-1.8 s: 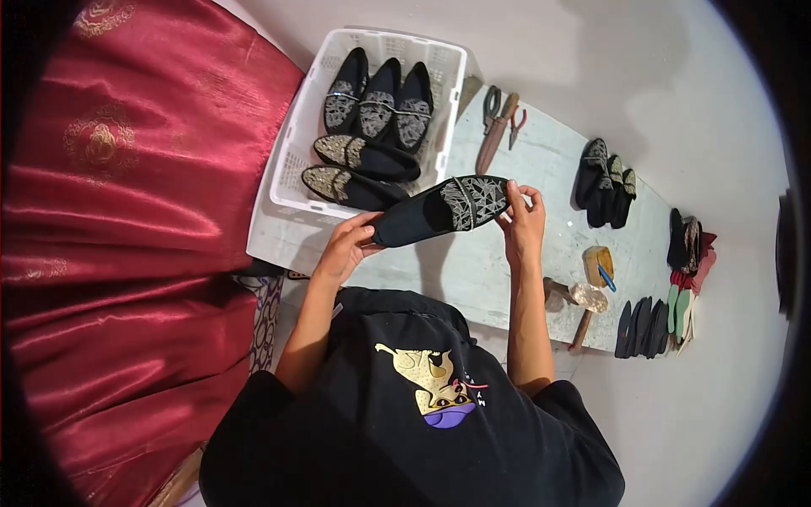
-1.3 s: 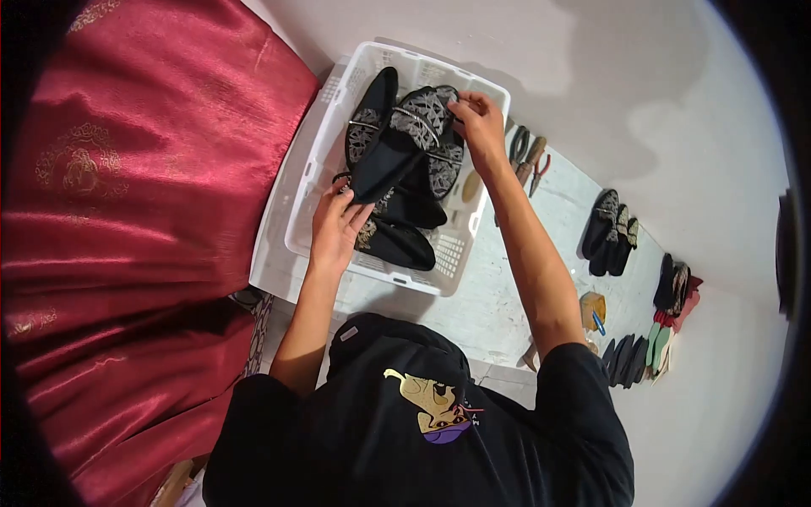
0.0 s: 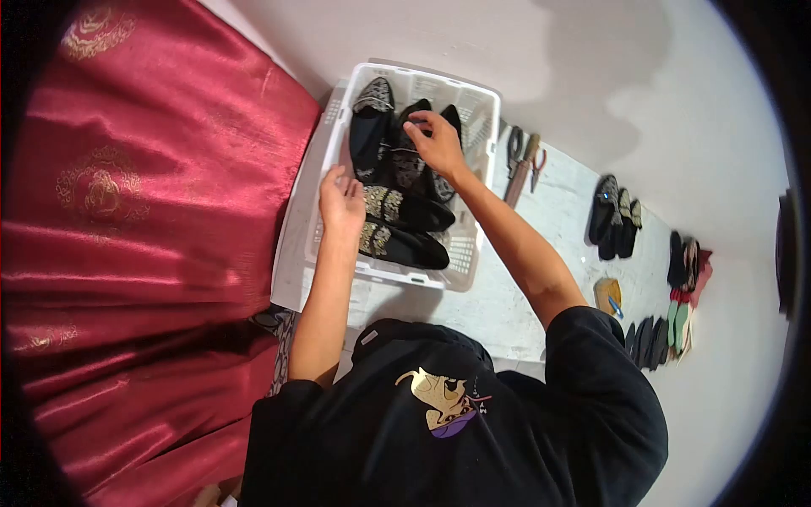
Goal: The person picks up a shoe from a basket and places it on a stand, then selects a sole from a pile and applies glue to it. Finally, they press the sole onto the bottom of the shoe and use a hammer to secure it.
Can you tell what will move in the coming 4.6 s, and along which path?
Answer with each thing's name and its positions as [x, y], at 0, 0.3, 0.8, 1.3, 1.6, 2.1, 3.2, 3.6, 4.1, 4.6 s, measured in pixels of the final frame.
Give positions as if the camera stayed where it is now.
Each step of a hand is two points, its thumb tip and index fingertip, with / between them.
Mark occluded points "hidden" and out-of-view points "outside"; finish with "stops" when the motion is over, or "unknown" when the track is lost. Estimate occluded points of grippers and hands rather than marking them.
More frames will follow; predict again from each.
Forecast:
black embroidered loafer without outsole: [602, 209] [602, 209] [602, 209] [602, 209] [602, 209] [602, 209] [623, 309] [613, 310] [619, 327] [608, 327]
left hand: [341, 166]/[335, 164] [416, 222]/[414, 201] [532, 315]/[535, 307] [586, 300]/[589, 292] [605, 267]/[609, 256] [597, 250]/[597, 231] [605, 319]/[614, 309] [602, 303]/[595, 291] [613, 329]/[622, 318] [605, 323]/[613, 310]
right hand: [406, 126]/[412, 115] [478, 222]/[485, 208] [558, 337]/[561, 330] [627, 322]/[628, 317] [621, 278]/[618, 272] [601, 245]/[591, 241] [651, 314]/[647, 300] [640, 330]/[641, 314] [639, 338]/[637, 326] [623, 340]/[624, 329]

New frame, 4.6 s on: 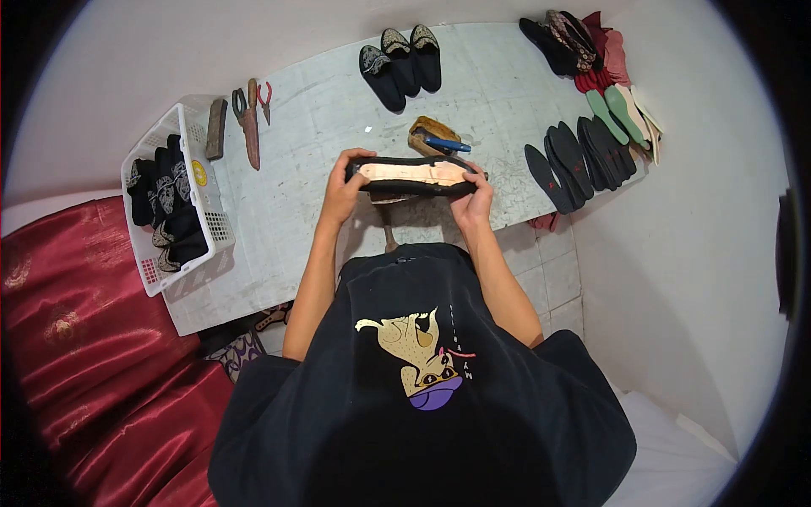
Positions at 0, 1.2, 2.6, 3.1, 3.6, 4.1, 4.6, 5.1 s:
black embroidered loafer without outsole: [414, 176] [385, 190] stops
left hand: [365, 179]/[370, 157] [336, 206]/[330, 189] [398, 203]/[392, 179] [480, 187]/[488, 172] [540, 175]/[542, 160] [533, 165]/[529, 146] [530, 159]/[523, 143] [520, 164]/[512, 150]
right hand: [466, 175]/[464, 160] [423, 179]/[429, 163] [409, 181]/[415, 167] [479, 193]/[478, 178] [562, 212]/[566, 203] [566, 207]/[567, 191] [564, 209]/[564, 191] [558, 205]/[555, 187]

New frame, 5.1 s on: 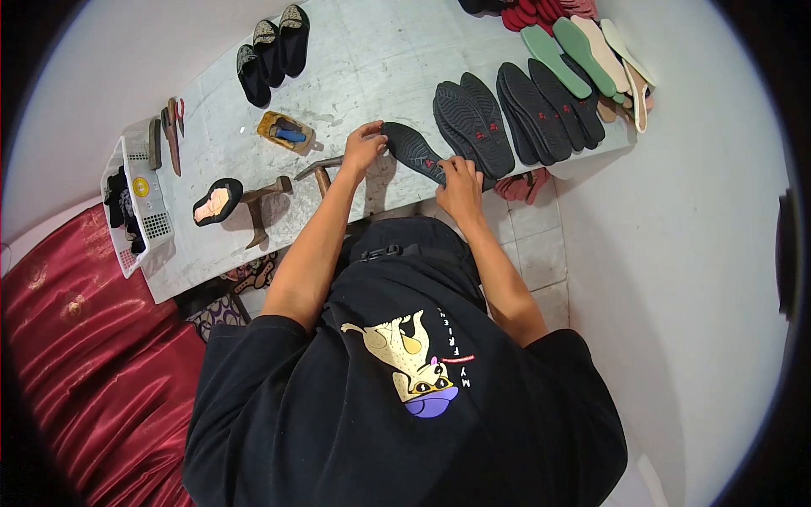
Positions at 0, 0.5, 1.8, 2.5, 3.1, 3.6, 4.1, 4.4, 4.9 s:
black rubber sole with red logo: [470, 128] [470, 128] [462, 133] [493, 127] [464, 130] [421, 150] [421, 157] hidden hidden
black rubber sole with red logo: hidden hidden hidden hidden hidden [458, 136] [454, 139] [422, 151] [429, 159]
black rubber sole with red logo: hidden hidden hidden hidden hidden [470, 128] [470, 128] [470, 128] [448, 129]
left hand: [387, 139]/[383, 122] [385, 145]/[380, 124] [438, 115]/[431, 95] [514, 106]/[513, 84] [457, 139]/[471, 119] [395, 121]/[397, 101] [429, 107]/[435, 92] [400, 117]/[409, 105] [430, 91]/[428, 74]
right hand: [445, 186]/[441, 163] [442, 185]/[440, 163] [480, 176]/[498, 151] [537, 156]/[559, 141] [469, 173]/[487, 150] [437, 187]/[451, 160] [461, 178]/[473, 154] [440, 190]/[448, 169] [458, 182]/[471, 159]

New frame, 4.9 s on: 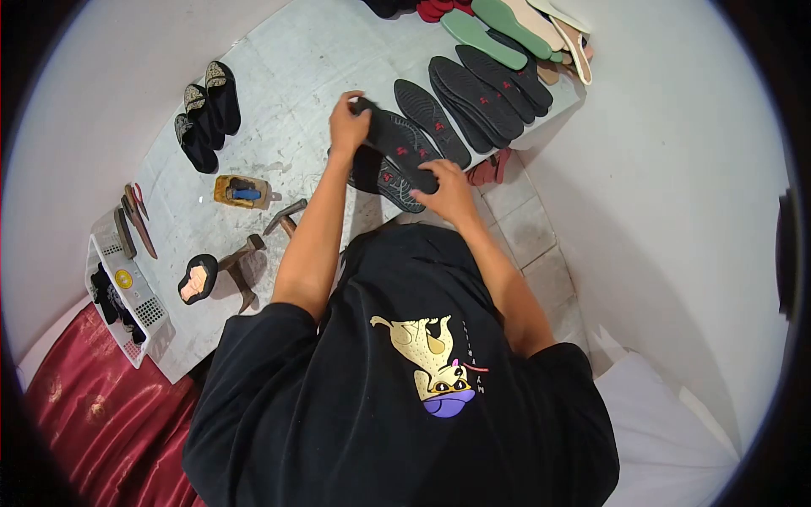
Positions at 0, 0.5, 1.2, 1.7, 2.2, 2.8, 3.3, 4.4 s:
black rubber sole with red logo: [394, 143] [383, 174] hidden hidden hidden hidden hidden hidden
black rubber sole with red logo: [418, 144] [411, 146] [376, 168] [385, 177] hidden hidden hidden hidden
black rubber sole with red logo: hidden hidden [407, 143] [413, 141] [373, 165] [384, 166] [393, 167] [393, 167]
black rubber sole with red logo: hidden hidden hidden hidden [417, 152] [417, 152] [412, 133] hidden
black rubber sole with red logo: [478, 98] [478, 98] [478, 98] [478, 98] [478, 98] [469, 97] [469, 99] [439, 97]
left hand: [366, 110]/[359, 93] [386, 118]/[382, 100] [348, 137]/[345, 127] [389, 107]/[387, 93] [339, 139]/[339, 129] [448, 81]/[430, 68] [386, 103]/[376, 96] [400, 52]/[392, 51]
right hand: [419, 193]/[424, 166] [435, 181]/[438, 157] [404, 207]/[404, 178] [427, 179]/[437, 153] [392, 211]/[399, 184] [481, 143]/[503, 115] [433, 179]/[449, 143] [466, 125]/[467, 114]

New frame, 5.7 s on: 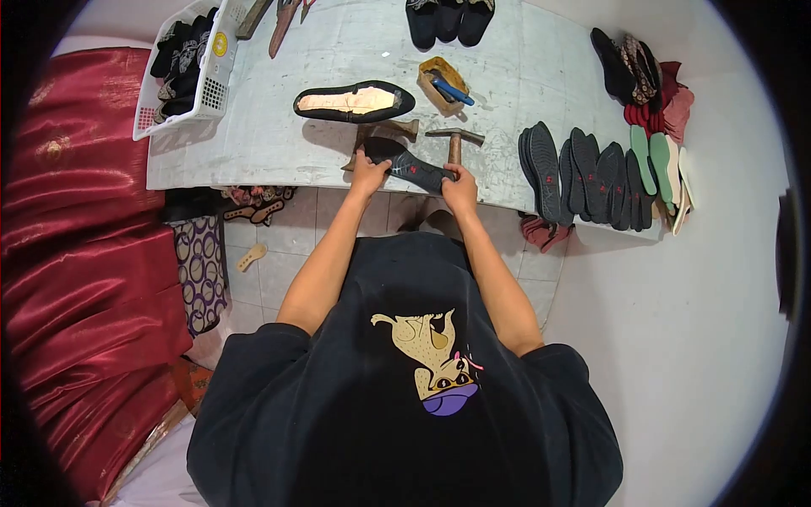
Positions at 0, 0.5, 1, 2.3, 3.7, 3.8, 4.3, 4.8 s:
black rubber sole with red logo: [409, 166] [419, 166] [426, 159] [521, 140] [505, 150] [474, 152] [418, 160] [429, 154]
hammer with wooden handle: [455, 151] [455, 151] [455, 151] [455, 151] [455, 151] [455, 151] [455, 151] [485, 135]
left hand: [388, 162]/[363, 143] [389, 160]/[379, 155] [401, 132]/[395, 123] [505, 161]/[502, 147] [477, 142]/[473, 139] [432, 142]/[429, 142] [391, 154]/[378, 145] [391, 163]/[389, 149]
right hand: [445, 178]/[446, 165] [464, 172]/[463, 160] [441, 197]/[439, 186] [519, 140]/[544, 125] [537, 147]/[538, 145] [511, 151]/[504, 146] [453, 165]/[460, 159] [479, 172]/[473, 158]

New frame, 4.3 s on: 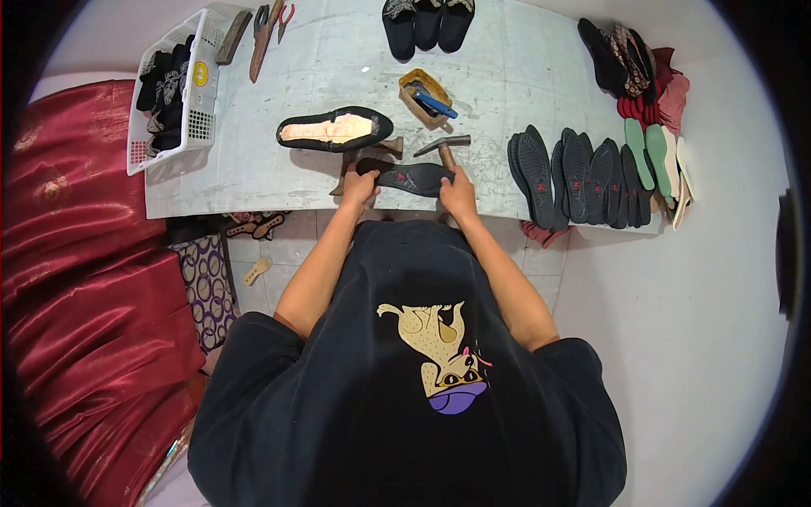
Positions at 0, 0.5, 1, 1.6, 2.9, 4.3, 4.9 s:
black rubber sole with red logo: [405, 177] [415, 172] [418, 182] [431, 180] [401, 180] stops
hammer with wooden handle: [447, 160] [471, 146] [482, 151] stops
glue brush with blue handle: [433, 104] [433, 104] [433, 104] [429, 100] [421, 167] [378, 192] [374, 185]
left hand: [378, 173]/[366, 163] [378, 183]/[376, 169] [382, 193]/[380, 179] [428, 151]/[433, 121] [364, 195]/[362, 173] [356, 204]/[362, 182] [351, 195]/[356, 187]
right hand: [441, 179]/[448, 172] [467, 186]/[460, 172] [455, 201]/[456, 181] [433, 109]/[430, 91] [414, 159]/[420, 161] [369, 187]/[380, 186] [366, 180]/[381, 181]

